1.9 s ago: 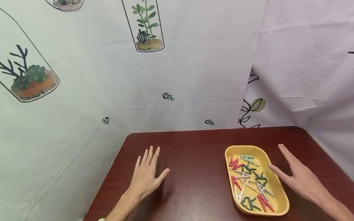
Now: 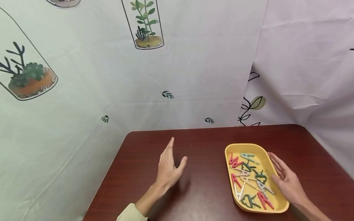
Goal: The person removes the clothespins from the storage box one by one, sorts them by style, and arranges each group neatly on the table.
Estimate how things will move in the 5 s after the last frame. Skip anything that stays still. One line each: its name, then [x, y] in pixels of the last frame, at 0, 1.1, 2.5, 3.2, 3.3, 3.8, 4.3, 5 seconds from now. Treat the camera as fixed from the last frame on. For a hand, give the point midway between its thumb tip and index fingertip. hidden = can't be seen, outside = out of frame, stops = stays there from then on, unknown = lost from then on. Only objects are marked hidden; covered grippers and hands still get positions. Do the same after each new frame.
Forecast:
mint green clothespin: [248, 157] [248, 157] [248, 157] [248, 157] [248, 157] [248, 157] [252, 159] [254, 163]
left hand: [177, 149] [214, 146] [246, 146] [248, 150] [248, 151] [248, 155] [248, 156] [248, 158]

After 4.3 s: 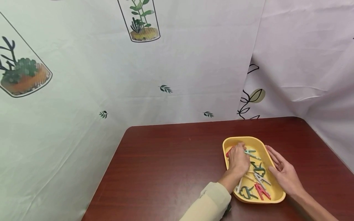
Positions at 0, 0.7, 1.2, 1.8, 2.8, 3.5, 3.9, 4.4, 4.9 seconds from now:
mint green clothespin: [251, 153] [252, 157] [254, 157] [256, 157] [244, 149] [207, 140] [194, 141] [187, 145] [186, 147]
left hand: [247, 150] [246, 152] [249, 153] [254, 152] [242, 146] [202, 139] [187, 140] [180, 144] [179, 146]

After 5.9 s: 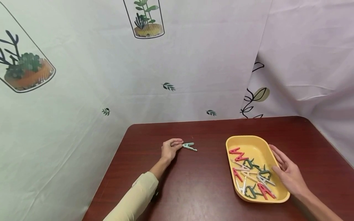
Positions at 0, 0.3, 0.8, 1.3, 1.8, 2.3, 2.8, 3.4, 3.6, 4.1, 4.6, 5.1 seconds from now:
left hand: [180, 144] [177, 142] [168, 135] [171, 128] [189, 125] [214, 129] [235, 139] [250, 149] [255, 153] [264, 164] [266, 170] [265, 174]

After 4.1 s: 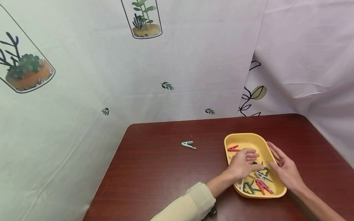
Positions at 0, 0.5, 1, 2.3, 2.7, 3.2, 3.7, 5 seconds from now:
left hand: [261, 161] [263, 166] [263, 171] [261, 176] [260, 176] [260, 177] [261, 176] [266, 171]

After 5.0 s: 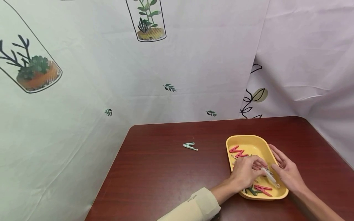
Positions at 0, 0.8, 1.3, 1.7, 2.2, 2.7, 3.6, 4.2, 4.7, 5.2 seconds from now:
light gray clothespin: [269, 176] [269, 175] [263, 169] [253, 162] [237, 156] [224, 153] [201, 152] [191, 156] stops
left hand: [268, 172] [268, 171] [259, 165] [249, 159] [232, 154] [216, 151] [192, 150] [183, 153] [180, 155] [181, 156]

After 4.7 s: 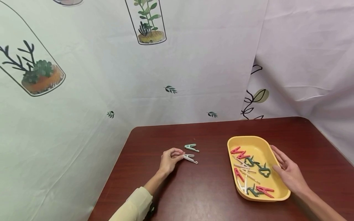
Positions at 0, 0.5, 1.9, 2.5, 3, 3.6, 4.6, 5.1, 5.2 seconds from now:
left hand: [182, 156] [183, 157] [181, 143] [203, 135] [230, 145] [244, 157] [252, 167] [256, 169] [257, 170]

